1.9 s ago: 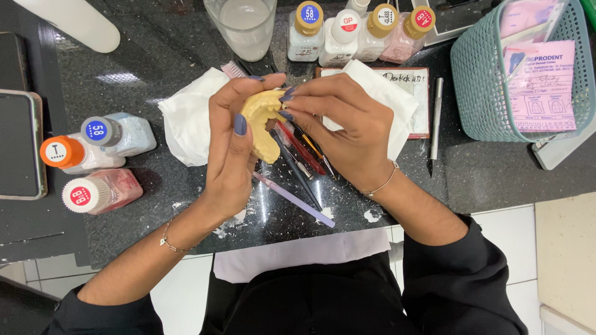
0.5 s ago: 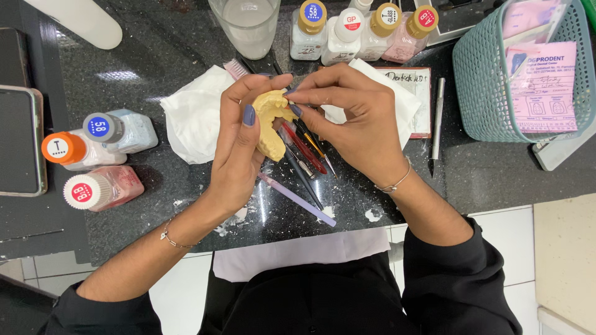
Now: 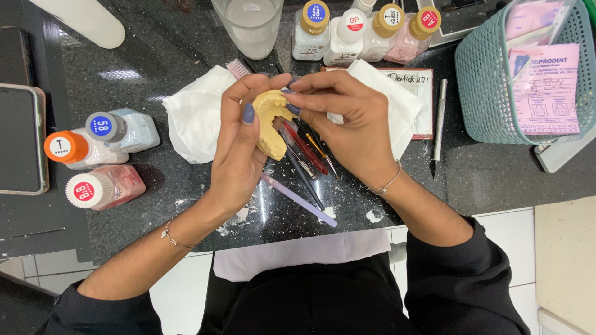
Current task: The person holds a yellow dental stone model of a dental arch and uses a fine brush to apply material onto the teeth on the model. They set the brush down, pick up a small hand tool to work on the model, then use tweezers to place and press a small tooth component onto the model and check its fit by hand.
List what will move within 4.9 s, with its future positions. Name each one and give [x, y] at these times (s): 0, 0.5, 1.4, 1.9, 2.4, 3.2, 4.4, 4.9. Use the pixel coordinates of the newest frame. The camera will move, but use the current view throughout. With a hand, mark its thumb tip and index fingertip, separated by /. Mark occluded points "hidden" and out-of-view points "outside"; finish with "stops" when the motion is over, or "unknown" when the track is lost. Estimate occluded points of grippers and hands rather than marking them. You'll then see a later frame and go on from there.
yellow dental stone model: [270, 122] [262, 117] [265, 121] [260, 121] [258, 130] [233, 100] hidden [224, 93]
small white tooth crown: [287, 96] [287, 99] [288, 105] [289, 103] [303, 97] [287, 106] [271, 103] [272, 110]
small metal implant screwdriver: [307, 168] [307, 168] [307, 168] [307, 168] [307, 168] [307, 168] hidden [305, 149]
left hand: [250, 113]/[262, 82] [236, 100]/[250, 70] [249, 121]/[256, 82] [232, 107]/[250, 75] [226, 102]/[260, 82] [252, 98]/[249, 73] [260, 106]/[268, 92] [264, 109]/[273, 103]
right hand: [301, 111]/[289, 93] [305, 115]/[281, 89] [298, 116]/[295, 97] [301, 117]/[299, 99] [310, 109]/[311, 88] [296, 114]/[294, 101] [322, 167]/[323, 161] [326, 166]/[332, 154]

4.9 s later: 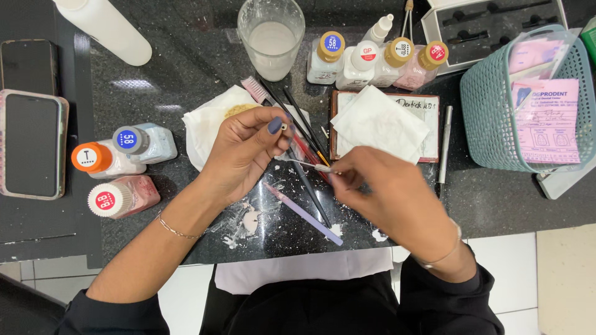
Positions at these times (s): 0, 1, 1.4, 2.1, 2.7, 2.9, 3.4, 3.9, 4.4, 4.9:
yellow dental stone model: [238, 112] [238, 112] [238, 112] [246, 116] [251, 119] [254, 119] [249, 117] [244, 116] [275, 112] [282, 130]
small white tooth crown: [284, 127] [304, 143] [297, 133] [287, 118] [291, 112] [291, 112] [295, 109] [302, 102] [302, 101] [301, 119]
small metal implant screwdriver: [315, 167] [317, 144] [321, 130] [313, 116] [315, 110] [315, 110] [320, 107] [325, 101] [326, 101] [329, 117]
left hand: [276, 126]/[285, 120] [289, 143]/[289, 130] [288, 129]/[291, 119] [276, 110]/[283, 107] [268, 141]/[233, 85] [266, 138]/[236, 99] [259, 127]/[238, 89] [227, 94]/[260, 88] [287, 126]/[274, 74] [301, 152]/[279, 97]
right hand: [334, 183]/[340, 172] [334, 153]/[331, 137] [320, 139]/[320, 122] [328, 113]/[322, 109] [330, 108]/[325, 104] [329, 109]/[324, 105] [337, 104]/[329, 102] [343, 98]/[336, 98] [342, 100]/[334, 95] [338, 118]/[335, 106]

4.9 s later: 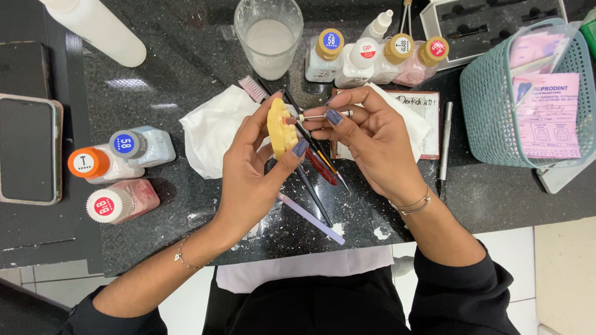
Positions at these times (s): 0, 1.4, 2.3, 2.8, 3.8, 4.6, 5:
yellow dental stone model: [281, 129] [300, 155] [305, 170] [303, 171] [302, 177] stops
small white tooth crown: [300, 118] [308, 135] [317, 146] [318, 147] hidden hidden hidden
small metal implant screwdriver: [328, 115] [330, 137] hidden hidden hidden hidden hidden
left hand: [301, 151]/[277, 96] [280, 153]/[305, 116] [287, 146]/[321, 133] [285, 141]/[321, 147] [293, 152]/[318, 140] [303, 162]/[317, 158] [305, 161]/[320, 157]
right hand: [337, 116]/[334, 104] [319, 142]/[349, 116] [326, 144]/[333, 132] [324, 145]/[332, 132] [322, 150]/[323, 139] [315, 160]/[306, 137] [314, 153]/[311, 136]

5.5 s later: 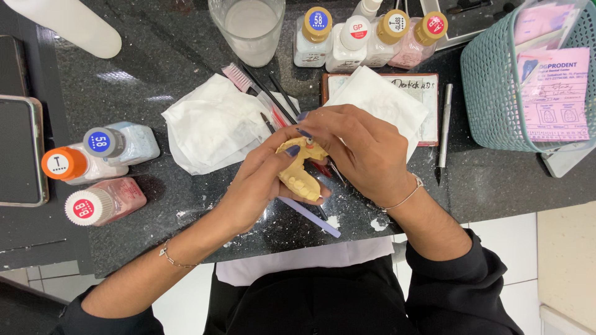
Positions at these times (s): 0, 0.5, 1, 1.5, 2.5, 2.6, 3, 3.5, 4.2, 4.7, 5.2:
yellow dental stone model: [300, 168] [301, 164] [298, 160] [295, 159] [287, 142] [287, 142] [289, 142] [290, 143] [289, 140] [290, 150] [292, 150]
small white tooth crown: hidden hidden hidden [304, 145] [294, 126] [295, 126] hidden hidden [299, 132] stops
small metal implant screwdriver: hidden hidden hidden [373, 142] [328, 109] [328, 111] [324, 119] [323, 118] [330, 118] [331, 120] [324, 121]
left hand: [289, 154]/[313, 133] [293, 151]/[312, 127] [300, 160]/[311, 126] [304, 165]/[311, 127] [272, 129]/[288, 101] [274, 129]/[288, 102] [275, 130]/[289, 103] [277, 131]/[291, 105] [279, 141]/[290, 110] [274, 138]/[289, 110] [277, 136]/[291, 108]
right hand: [311, 128]/[312, 118] [309, 135]/[310, 120] [316, 130]/[317, 122] [368, 153]/[382, 141] [307, 133]/[304, 115] [312, 135]/[306, 120] [311, 141]/[304, 121] [310, 138]/[301, 121] [309, 139]/[308, 124] [307, 146]/[307, 127] [316, 141]/[302, 126]

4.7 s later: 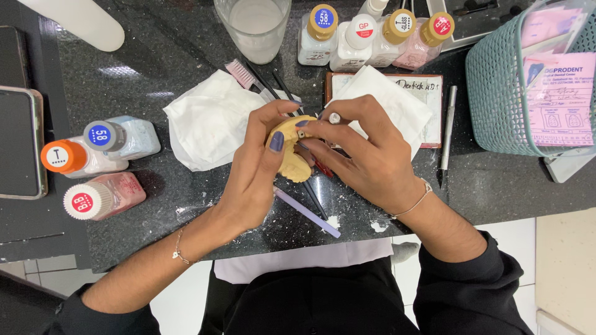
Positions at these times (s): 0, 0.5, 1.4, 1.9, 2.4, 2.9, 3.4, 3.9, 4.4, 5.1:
yellow dental stone model: [292, 148] [293, 148] [287, 145] [275, 129] [281, 132] [288, 139] stops
small white tooth crown: [301, 133] [299, 133] [294, 133] [279, 112] [288, 119] [299, 128] [300, 130] [302, 124] hidden hidden
small metal implant screwdriver: [333, 119] [326, 120] [313, 146] [317, 117] [318, 117] hidden hidden hidden hidden hidden
left hand: [276, 136]/[292, 108] [279, 134]/[294, 106] [268, 133]/[287, 106] [256, 123]/[266, 88] [263, 122]/[275, 94] [276, 132]/[283, 99] [276, 132]/[287, 100] [275, 125]/[285, 98] [303, 153]/[295, 104] [297, 149]/[294, 102]
right hand: [309, 145]/[309, 125] [318, 140]/[305, 124] [317, 121]/[308, 109] [325, 127]/[330, 114] [317, 132]/[321, 106] [309, 138]/[309, 122] [307, 141]/[307, 120] [312, 129]/[314, 117] [320, 120]/[319, 108] [340, 101]/[328, 85]

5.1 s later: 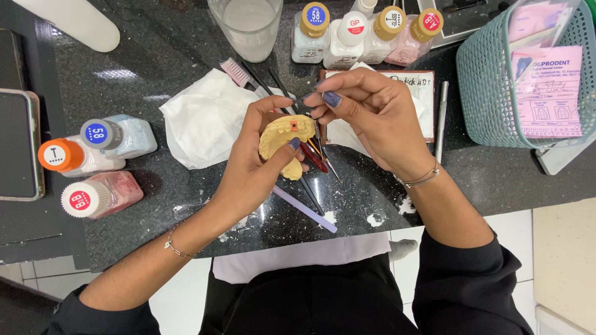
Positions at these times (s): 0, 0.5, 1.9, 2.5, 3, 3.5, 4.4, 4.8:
yellow dental stone model: [284, 141] [284, 141] [281, 143] [277, 142] [271, 139] [276, 141] stops
small white tooth crown: hidden hidden [296, 129] [290, 124] [286, 120] [289, 124] [294, 132] [294, 129]
left hand: [293, 147]/[289, 100] [295, 151]/[285, 100] [294, 158]/[280, 96] [290, 155]/[275, 94] [284, 156]/[269, 90] [284, 157]/[273, 95] stops
right hand: [335, 99]/[322, 84] [316, 123]/[310, 108] [306, 134]/[302, 120] [305, 138]/[296, 122] [310, 140]/[296, 115] [304, 142]/[294, 120] [303, 143]/[304, 125] [305, 140]/[300, 120]

